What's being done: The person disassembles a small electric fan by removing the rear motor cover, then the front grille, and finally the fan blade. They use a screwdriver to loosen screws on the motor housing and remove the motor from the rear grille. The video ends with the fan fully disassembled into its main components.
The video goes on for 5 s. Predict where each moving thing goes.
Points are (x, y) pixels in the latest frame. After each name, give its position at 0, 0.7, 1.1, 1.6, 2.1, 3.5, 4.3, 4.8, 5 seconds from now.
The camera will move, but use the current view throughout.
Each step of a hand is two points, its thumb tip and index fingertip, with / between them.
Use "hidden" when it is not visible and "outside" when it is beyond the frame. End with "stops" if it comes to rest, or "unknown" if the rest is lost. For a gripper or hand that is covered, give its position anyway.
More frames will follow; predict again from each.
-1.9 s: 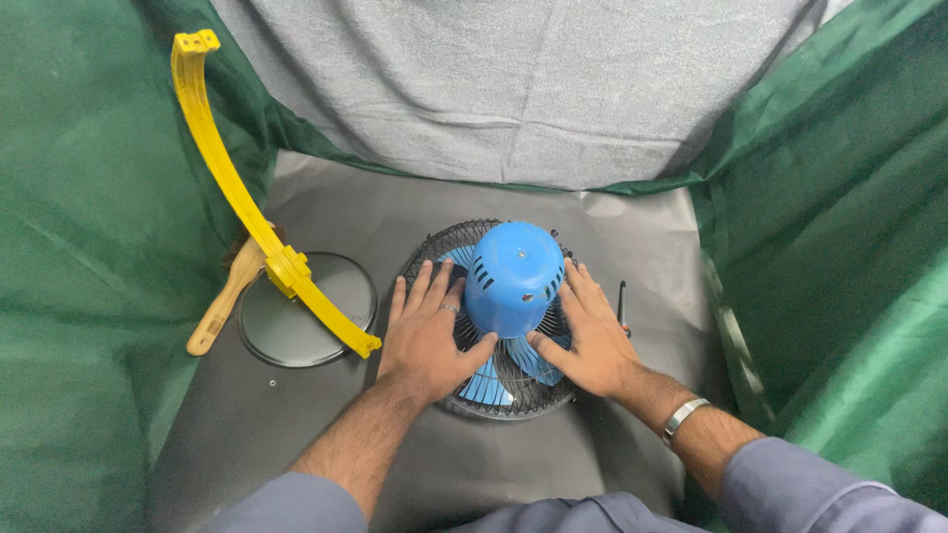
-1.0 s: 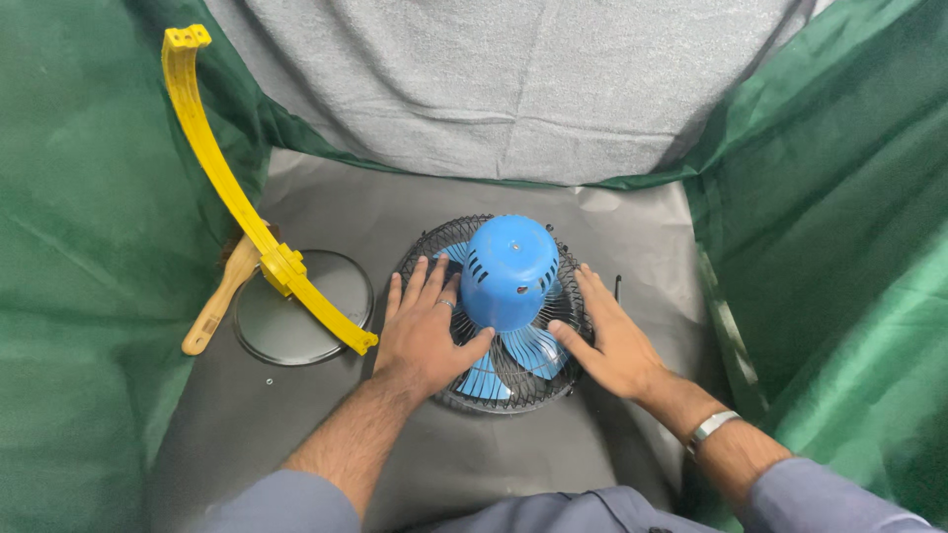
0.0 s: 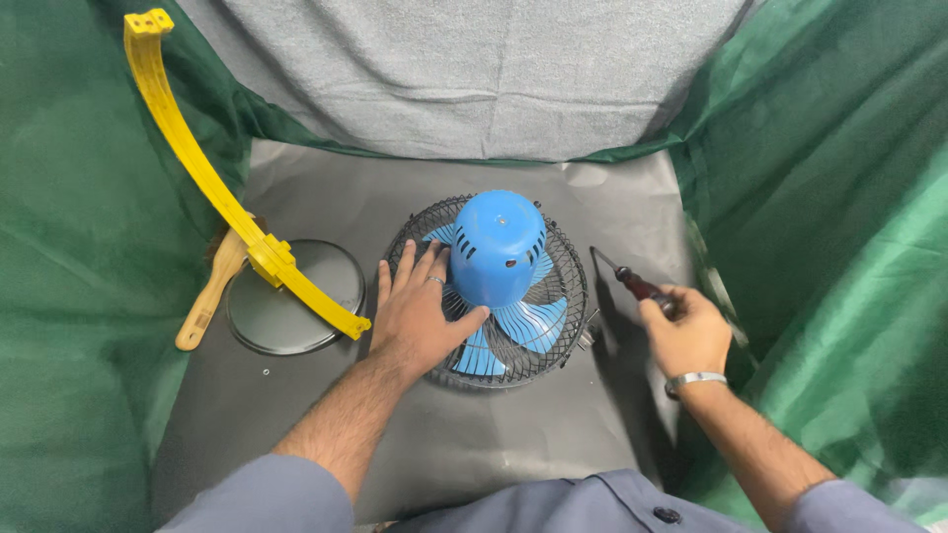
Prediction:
red and black screwdriver: (634, 283) (589, 243) (565, 238) (593, 99) (515, 84) (511, 90) (477, 76) (493, 84) (491, 88)
left hand: (483, 314)/(438, 247) (515, 291)/(439, 213) (512, 298)/(438, 220) stops
right hand: (649, 306)/(663, 295) (632, 201)/(636, 189) (558, 255)/(624, 177) (577, 135)/(708, 3) (517, 140)/outside (552, 81)/outside (533, 75)/outside (560, 76)/outside (554, 81)/(597, 13)

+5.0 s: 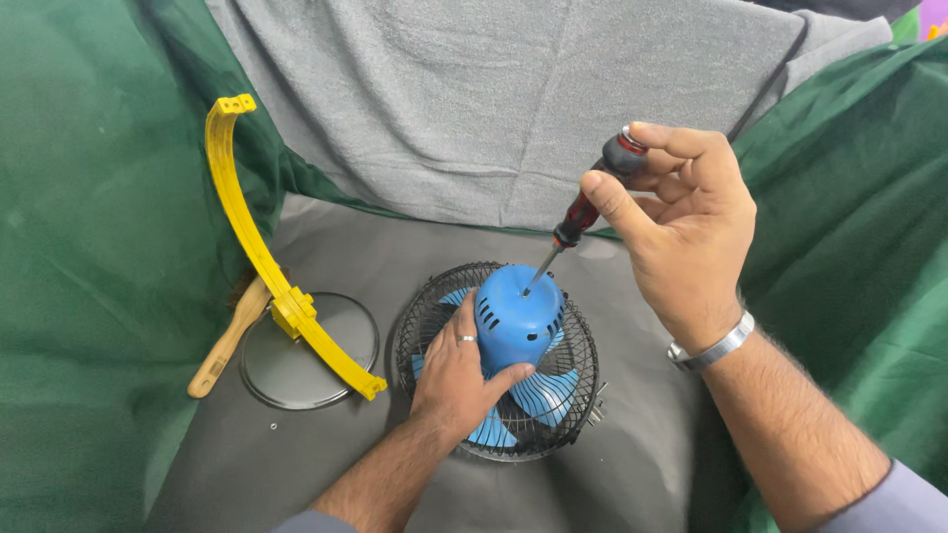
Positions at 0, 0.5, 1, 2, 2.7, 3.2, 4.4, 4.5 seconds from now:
right hand: (595, 183)/(636, 135) (595, 175)/(632, 132) (605, 176)/(638, 126) (597, 189)/(628, 136) (585, 189)/(617, 130) (591, 190)/(626, 135) (602, 202)/(632, 141) (597, 202)/(631, 144)

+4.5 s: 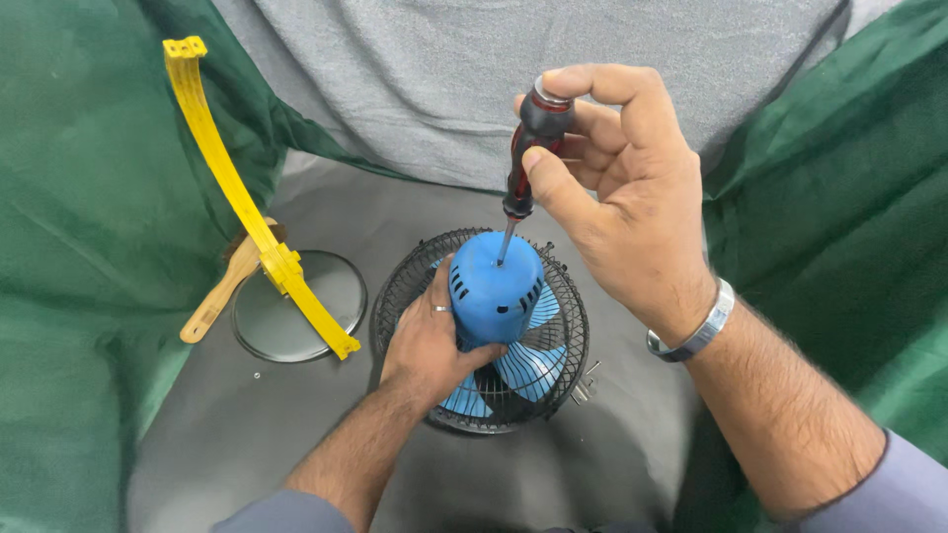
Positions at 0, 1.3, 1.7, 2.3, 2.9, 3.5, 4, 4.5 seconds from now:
red and black screwdriver: (523, 173) (525, 172) (503, 183) (504, 178) (493, 172) (486, 174) (497, 171) (496, 171)
left hand: (501, 355)/(442, 252) (485, 347)/(434, 253) stops
right hand: (531, 156)/(565, 85) (539, 160)/(604, 100) (521, 169)/(563, 109) (504, 143)/(551, 88) (505, 136)/(531, 74) (497, 146)/(532, 85) (509, 138)/(543, 86) (497, 126)/(531, 80)

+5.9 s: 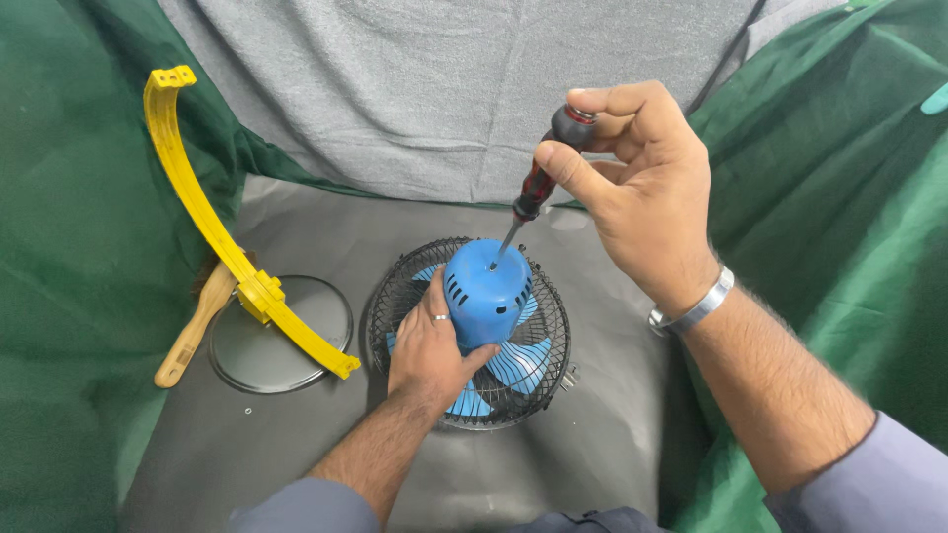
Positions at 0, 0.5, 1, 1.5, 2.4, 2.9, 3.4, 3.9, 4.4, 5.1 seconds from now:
red and black screwdriver: (538, 187) (536, 185) (524, 186) (549, 185) (612, 356) (609, 348) stops
blue plastic motor cover: (487, 292) (487, 292) (487, 292) (487, 292) (487, 292) (487, 292) (491, 291) (495, 291) (500, 290) (504, 274)
right hand: (547, 154)/(577, 97) (555, 159)/(581, 95) (535, 176)/(573, 113) (560, 169)/(621, 96) (622, 382)/(629, 373) (596, 346)/(615, 337) (473, 343)/(531, 247) (479, 344)/(527, 253) (484, 340)/(532, 255) (483, 325)/(533, 233)

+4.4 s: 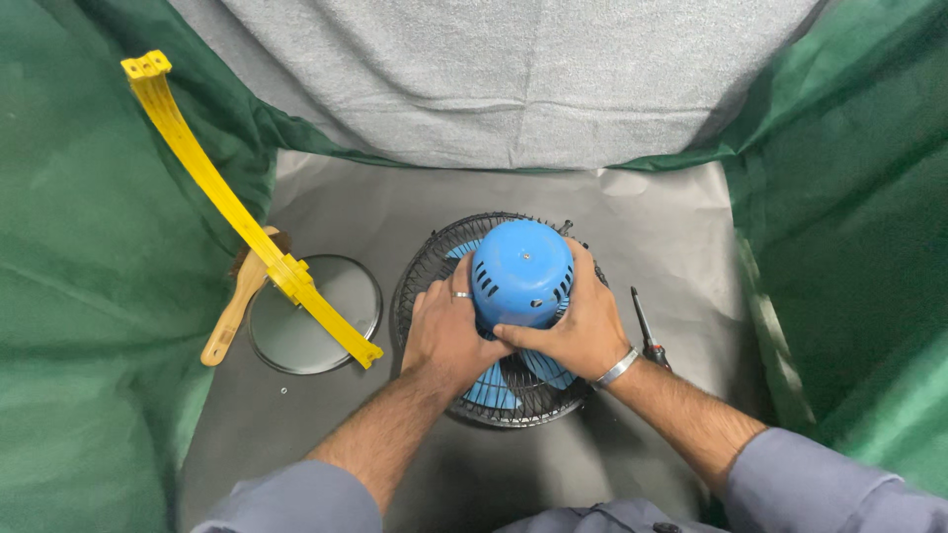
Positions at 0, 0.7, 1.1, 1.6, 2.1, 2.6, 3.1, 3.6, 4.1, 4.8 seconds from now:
blue plastic motor cover: (521, 277) (522, 263) (538, 242) (678, 252) (672, 238) (646, 221) (634, 231) stops
fan head with black grille, blue blades and motor: (504, 321) (499, 321) (494, 322) (499, 318) (499, 318) (499, 318) (499, 318) (499, 318) (494, 317) (518, 250)
left hand: (517, 341)/(464, 251) (534, 341)/(463, 247) (525, 342)/(467, 252) (522, 338)/(468, 253) (523, 340)/(469, 254) (522, 340)/(468, 252) (520, 338)/(466, 254) (469, 334)/(432, 260) (436, 289)/(402, 308) (451, 265)/(416, 237)
right hand: (503, 331)/(560, 236) (498, 319)/(560, 213) (517, 291)/(597, 193) (648, 269)/(742, 229) (644, 258)/(728, 223) (625, 248)/(696, 205) (623, 275)/(702, 248) (580, 282)/(603, 279) (586, 283)/(562, 304) (592, 271)/(599, 242)

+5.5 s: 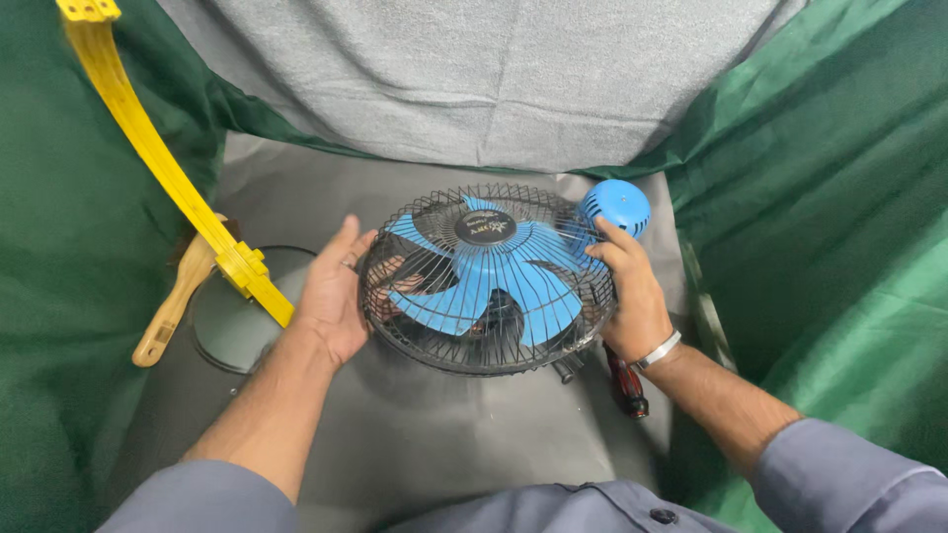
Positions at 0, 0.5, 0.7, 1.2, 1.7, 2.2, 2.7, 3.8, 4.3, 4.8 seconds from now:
fan head with black grille, blue blades and motor: (489, 280) (480, 302) (469, 298) (468, 313) (463, 310) (463, 306) (476, 300) (466, 293) (475, 294) (465, 300)
left hand: (357, 222)/(393, 233) (415, 269)/(371, 240) (401, 273)/(355, 249) (389, 274)/(331, 278) (392, 287)/(382, 299) (386, 242)/(345, 259) (422, 259)/(355, 262) (420, 285)/(346, 319) (408, 251)/(404, 283) (405, 276)/(361, 316)
right hand: (575, 293)/(594, 247) (568, 329)/(596, 270) (587, 296)/(568, 289) (562, 294)/(534, 304) (566, 276)/(541, 287) (570, 272)/(541, 286) (590, 290)/(564, 272) (557, 270)/(539, 272) (556, 246)/(539, 253) (594, 305)/(574, 316)

